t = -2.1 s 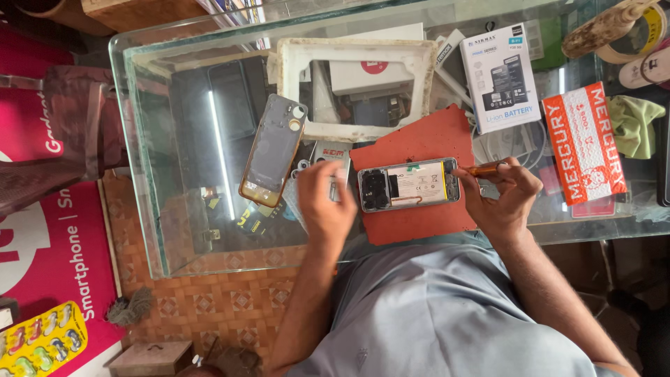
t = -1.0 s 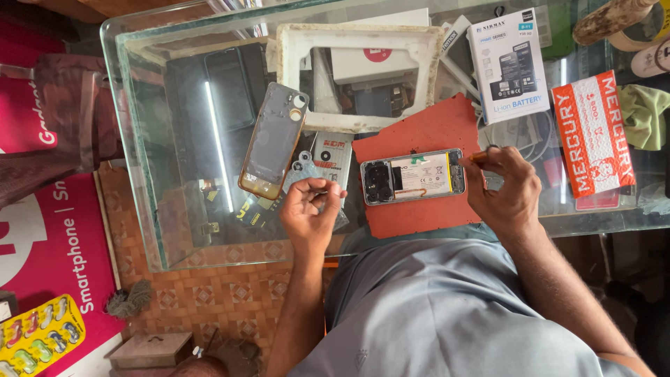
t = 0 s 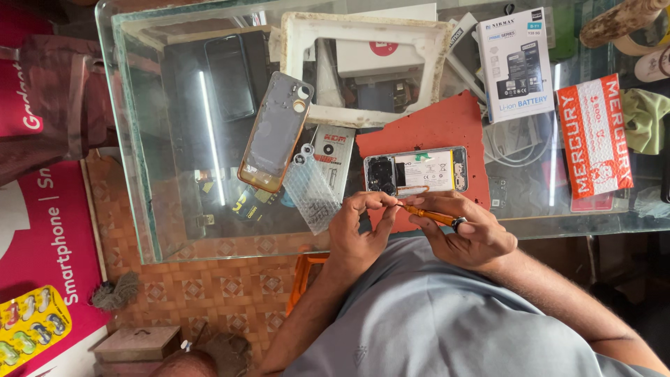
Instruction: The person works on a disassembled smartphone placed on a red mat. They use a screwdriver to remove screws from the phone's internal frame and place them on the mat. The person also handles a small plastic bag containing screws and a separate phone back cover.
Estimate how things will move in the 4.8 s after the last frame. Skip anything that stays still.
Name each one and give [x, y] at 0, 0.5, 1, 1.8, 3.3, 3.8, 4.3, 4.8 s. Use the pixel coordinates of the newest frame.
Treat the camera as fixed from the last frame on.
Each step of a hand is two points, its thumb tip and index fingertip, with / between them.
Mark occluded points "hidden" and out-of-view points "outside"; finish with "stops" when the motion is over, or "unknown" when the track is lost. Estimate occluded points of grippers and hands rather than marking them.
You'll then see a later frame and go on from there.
orange screwdriver: [431, 215] [380, 161] [376, 156] [381, 148] [381, 148] [380, 148] [377, 152] hidden
left hand: [396, 208]/[377, 203] [361, 175]/[349, 158] [352, 174]/[350, 158] [363, 178]/[354, 162] [364, 168]/[361, 161] [364, 168]/[361, 161] [364, 168]/[361, 159] [388, 203]/[351, 148]
right hand: [421, 215]/[465, 222] [384, 168]/[394, 161] [381, 162]/[385, 152] [382, 157]/[395, 137] [380, 158]/[397, 137] [380, 157]/[393, 142] [374, 160]/[388, 146] [367, 165]/[375, 151]

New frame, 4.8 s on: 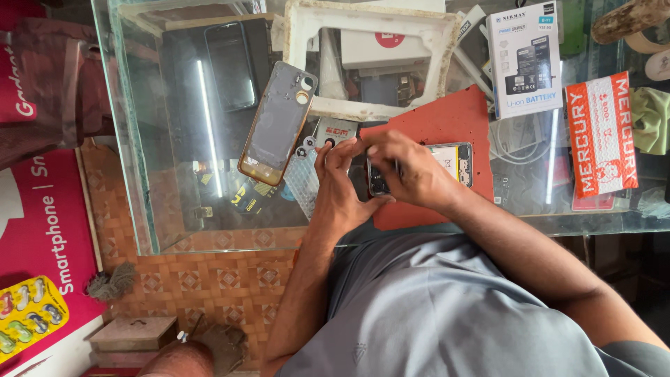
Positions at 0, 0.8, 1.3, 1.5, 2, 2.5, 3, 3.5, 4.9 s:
opened smartphone: [421, 170] [420, 169] [421, 169] [421, 171] [421, 171] [421, 171] [421, 171] [421, 171] [442, 165]
orange screwdriver: hidden hidden hidden [378, 155] [408, 140] [473, 148] [466, 149] [466, 146] [479, 166]
phone back cover with amber edge: [278, 123] [278, 123] [278, 123] [278, 123] [281, 124] [280, 118] [270, 121] [254, 122] [243, 134]
left hand: [392, 201]/[356, 145] [389, 190]/[351, 149] [391, 193]/[356, 148] [397, 208]/[350, 152] [302, 148]/[253, 121] [299, 127]/[260, 100] [279, 112]/[246, 90] [252, 122]/[236, 94] [399, 190]/[389, 177]
right hand: [372, 162]/[381, 148] [369, 167]/[379, 154] [373, 164]/[385, 151] [370, 163]/[387, 148] [397, 152]/[427, 126] [458, 156]/[503, 132] [454, 160]/[492, 132] [452, 157]/[491, 128] [448, 193]/[469, 146]

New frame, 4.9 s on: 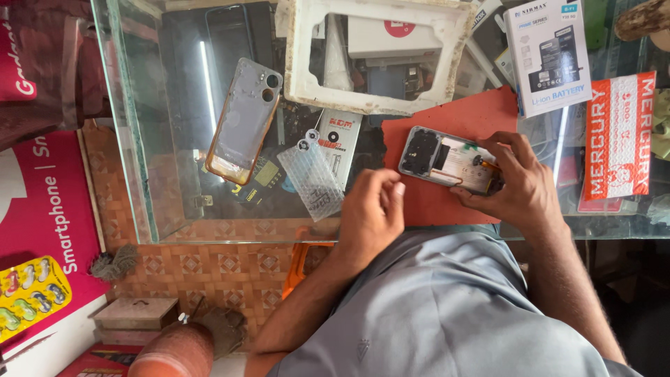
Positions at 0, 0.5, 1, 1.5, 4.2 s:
opened smartphone: [450, 161] [455, 164] [455, 164] [452, 164] [419, 161]
orange screwdriver: [489, 164] [498, 165] [499, 164] [492, 165] [511, 131]
red work mat: [452, 157] [452, 157] [452, 157] [458, 161] [422, 154]
left hand: [404, 186]/[394, 172] [423, 183]/[395, 154] [457, 201]/[440, 188] [429, 186]/[418, 181] [396, 203]/[399, 185]

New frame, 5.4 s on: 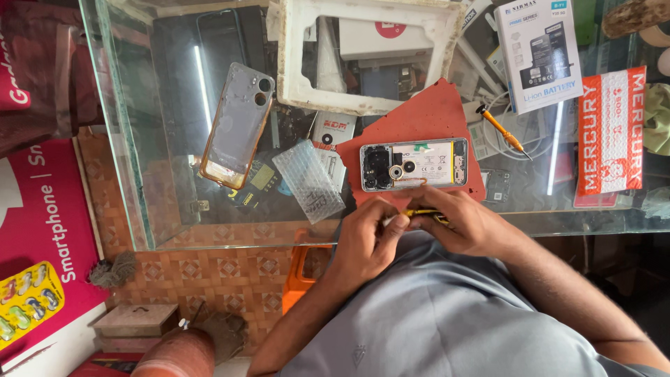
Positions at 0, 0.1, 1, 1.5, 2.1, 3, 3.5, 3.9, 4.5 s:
yellow glue tube: [426, 215] [423, 213] [417, 177] [408, 178] [403, 176] [445, 156] [448, 164] [448, 169] [427, 178]
left hand: [395, 211]/[392, 231] [394, 211]/[390, 225] [396, 184]/[385, 163] [394, 178]/[385, 165] [395, 178]/[386, 165] [394, 182]/[383, 171] [406, 181]/[389, 165] stops
right hand: [417, 224]/[415, 209] [415, 221]/[413, 207] [430, 179]/[418, 167] [425, 184]/[411, 170] [417, 184]/[410, 170] [437, 160]/[441, 157] [427, 173]/[436, 162] [430, 176]/[440, 168] [415, 179]/[431, 165]

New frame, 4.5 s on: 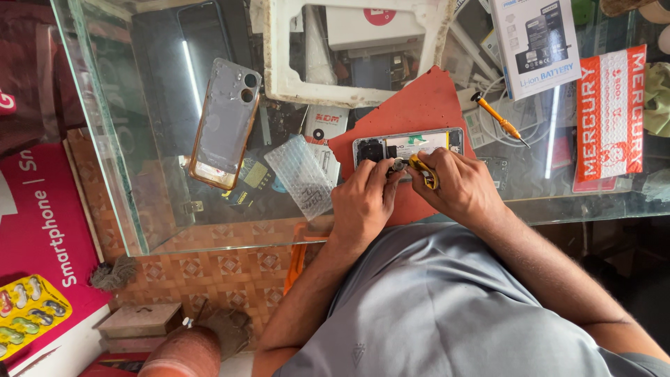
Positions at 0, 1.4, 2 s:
right hand: [413, 173]/[429, 158] [428, 170]/[420, 156] [422, 173]/[414, 157]

